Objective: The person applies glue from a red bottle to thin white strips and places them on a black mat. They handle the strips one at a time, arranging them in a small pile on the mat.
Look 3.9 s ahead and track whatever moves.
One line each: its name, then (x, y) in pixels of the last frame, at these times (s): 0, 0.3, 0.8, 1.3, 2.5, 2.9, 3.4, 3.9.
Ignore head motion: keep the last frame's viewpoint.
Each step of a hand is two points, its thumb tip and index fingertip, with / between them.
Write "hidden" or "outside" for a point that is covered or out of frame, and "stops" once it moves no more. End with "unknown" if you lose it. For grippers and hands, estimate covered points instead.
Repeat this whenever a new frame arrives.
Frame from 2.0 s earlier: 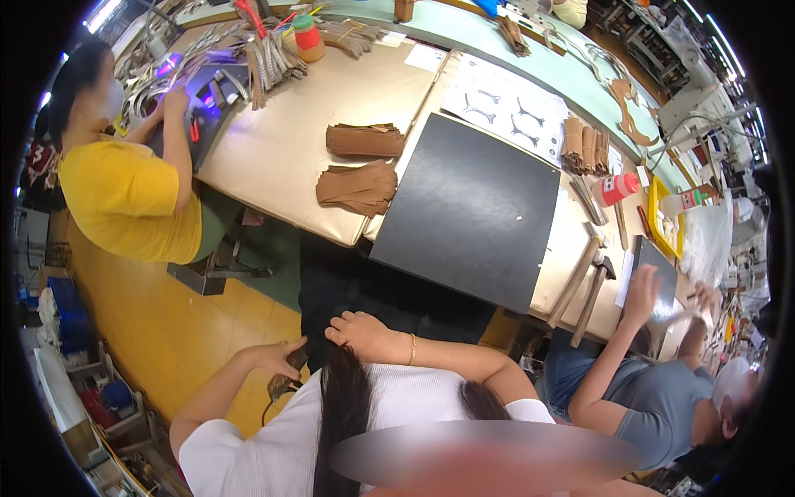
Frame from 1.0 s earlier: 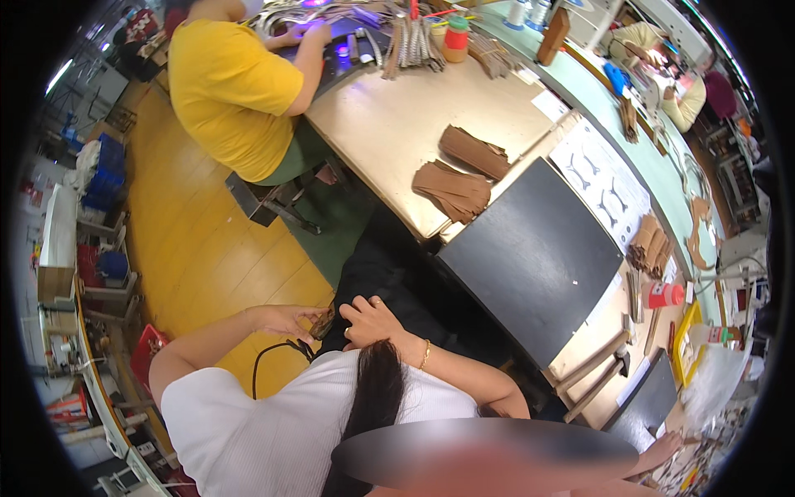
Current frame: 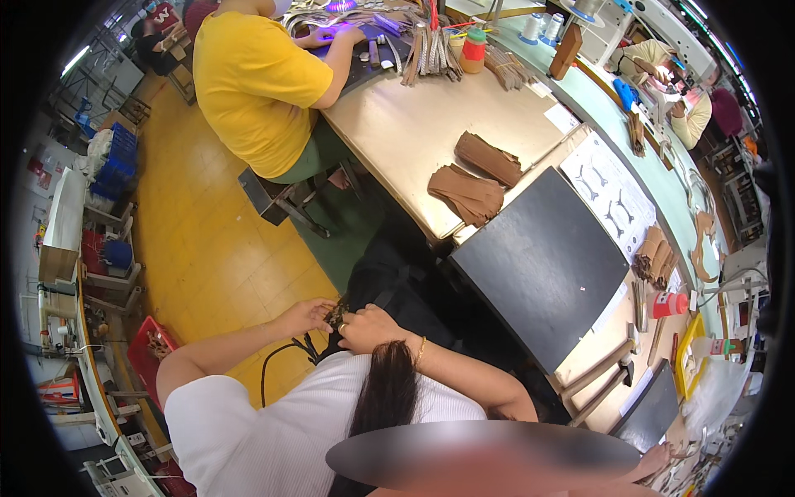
left hand: (330, 327)/(336, 309) (328, 340)/(334, 318) (338, 317)/(340, 295) (346, 312)/(338, 283) (617, 63)/(677, 139) (545, 70)/(589, 77) (566, 56)/(613, 53) (630, 162)/(686, 155)
right hand: (347, 344)/(352, 334) (357, 317)/(362, 318) (341, 332)/(344, 331) (405, 319)/(409, 313) (460, 286)/(461, 281) (460, 281)/(460, 277) stops

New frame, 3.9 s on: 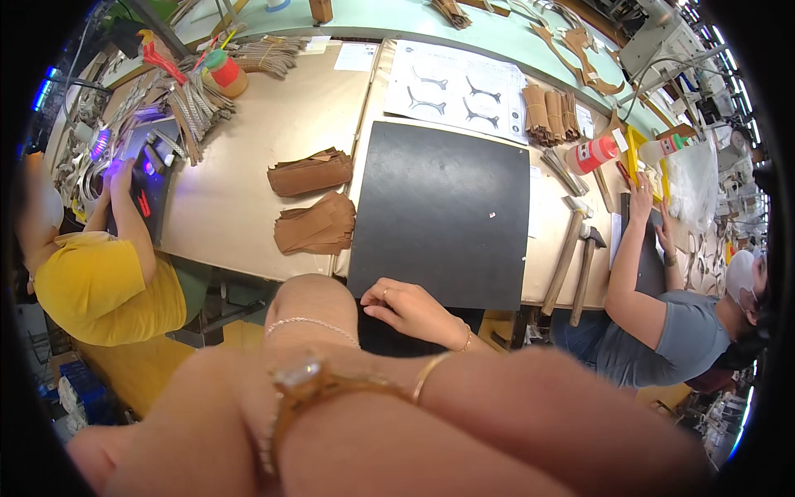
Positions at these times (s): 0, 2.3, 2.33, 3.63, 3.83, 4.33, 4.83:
bundle of white strips: hidden (382, 221) (380, 222) (417, 249) (421, 271) (423, 264) (411, 165)
yellow rubber band: hidden (388, 224) (386, 226) (426, 259) (428, 272) (578, 227) (546, 230)
right hand: (370, 310)/(369, 302) (406, 247)/(411, 218) (408, 249)/(410, 222) (440, 273)/(438, 268) (452, 277)/(454, 275) (555, 212)/(560, 214) (568, 193)/(582, 187)

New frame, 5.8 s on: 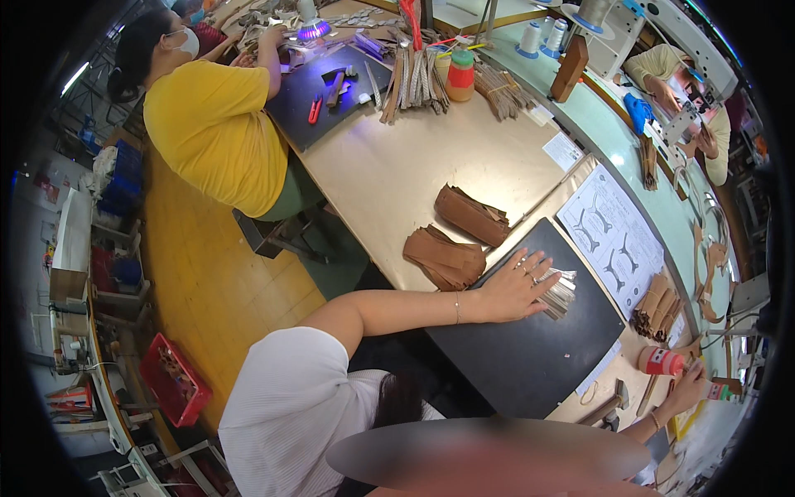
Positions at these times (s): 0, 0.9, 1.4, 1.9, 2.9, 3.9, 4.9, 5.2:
red glue bottle: (661, 362) (661, 362) (661, 362) (661, 363) (594, 413) (582, 404) (607, 416) (594, 412)
left hand: (543, 307)/(557, 272) (537, 301)/(551, 271) (535, 273)/(542, 256) (535, 260)/(531, 259) (484, 347)/(489, 335) (478, 350)/(481, 341) stops
right hand: (701, 362)/(701, 364) (605, 324)/(615, 315) (663, 392)/(664, 383) (676, 374)/(669, 358) (589, 436)/(615, 401) (596, 420)/(597, 397) (606, 419)/(628, 411) (579, 413)/(621, 404)

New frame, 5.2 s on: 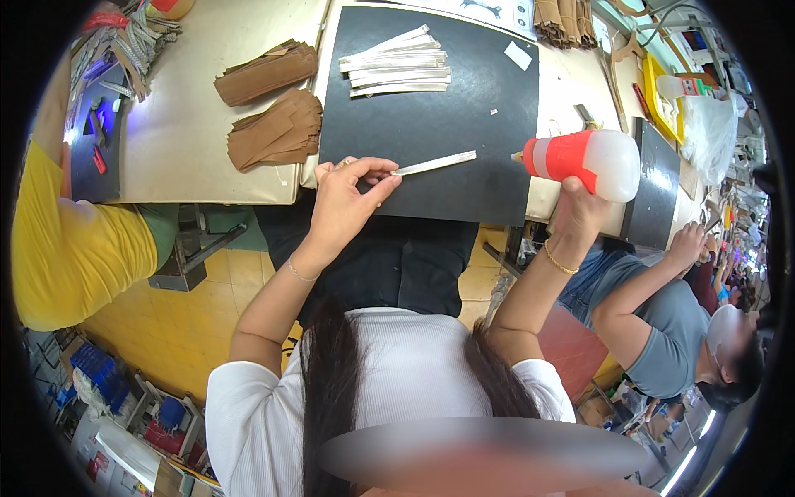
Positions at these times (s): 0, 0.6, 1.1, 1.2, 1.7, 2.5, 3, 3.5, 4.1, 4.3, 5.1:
red glue bottle: (581, 162) (582, 149) (559, 150) (557, 150) (556, 147) (539, 159) (523, 159) (497, 157) (468, 154) (466, 153) (547, 164)
thin white strip: (435, 163) (436, 164) (435, 163) (434, 163) (435, 163) (437, 163) (432, 166) (422, 169) (396, 177) (395, 177) (435, 167)
right hand: (562, 171)/(604, 132) (575, 159)/(593, 125) (597, 157)/(574, 130) (598, 155)/(572, 128) (595, 152)/(569, 128) (542, 164)/(563, 137) (512, 168)/(551, 133) (484, 166)/(515, 133) (465, 165)/(487, 127) (469, 165)/(483, 125) (560, 174)/(566, 145)

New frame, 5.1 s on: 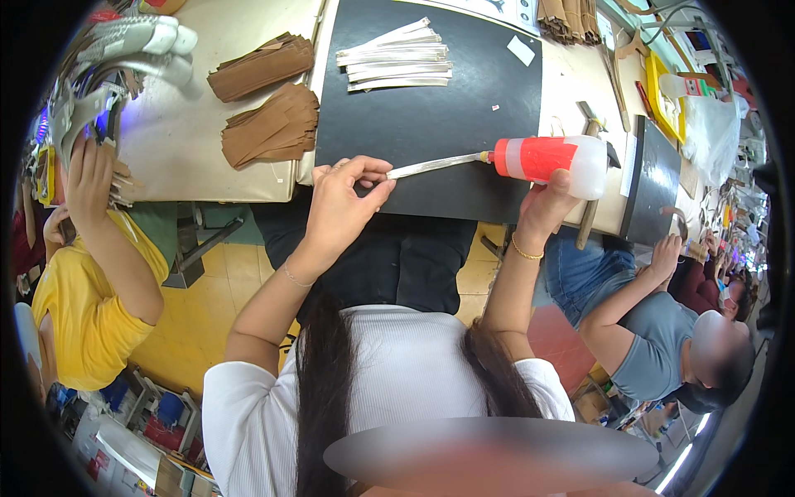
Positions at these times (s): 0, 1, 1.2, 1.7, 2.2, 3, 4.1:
red glue bottle: (549, 163) (543, 157) (541, 158) (558, 165) (541, 150) (504, 142) (553, 156)
thin white strip: (435, 164) outside stops
thin white strip: hidden hidden hidden (440, 138) (429, 151) (425, 156) (454, 35)
left hand: (391, 186)/(387, 174) (359, 42)/(344, 30) (349, 69)/(340, 60) (395, 145)/(391, 142) (387, 167)/(385, 156) (389, 175)/(388, 163) (411, 47)/(407, 39)
right hand: (563, 174)/(569, 143) (577, 171)/(556, 137) (575, 170)/(553, 135) (596, 183)/(571, 144) (547, 158)/(564, 132) (502, 152)/(524, 121) (592, 170)/(568, 138)

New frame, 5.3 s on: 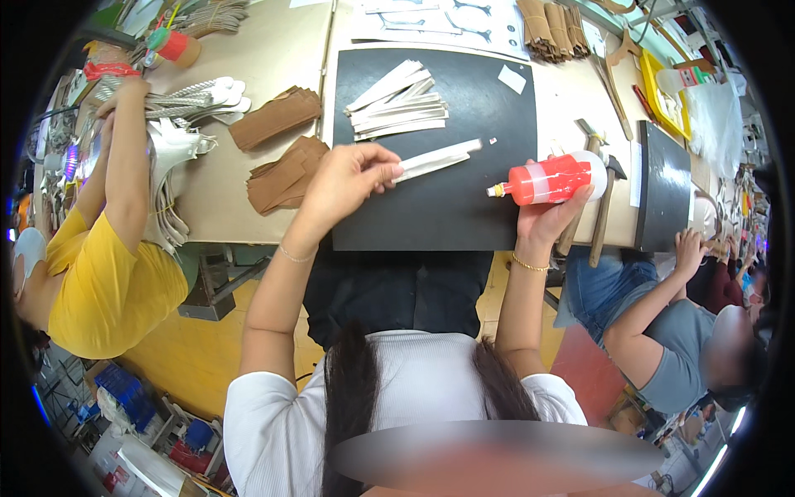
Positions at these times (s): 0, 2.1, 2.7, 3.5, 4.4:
red glue bottle: (555, 180) (445, 145) (551, 145) (551, 162) (528, 136)
thin white strip: (439, 154) (382, 182) (410, 131) (412, 17) (416, 28)
thin white strip: (432, 166) (429, 184) stops
left hand: (398, 169)/(397, 167) (387, 192)/(381, 180) (385, 151)/(379, 140) (384, 24)/(376, 16) (395, 210)/(388, 198)
right hand: (594, 188)/(571, 156) (443, 149)/(452, 129) (593, 153)/(567, 126) (588, 169)/(563, 143) (527, 134)/(539, 119)

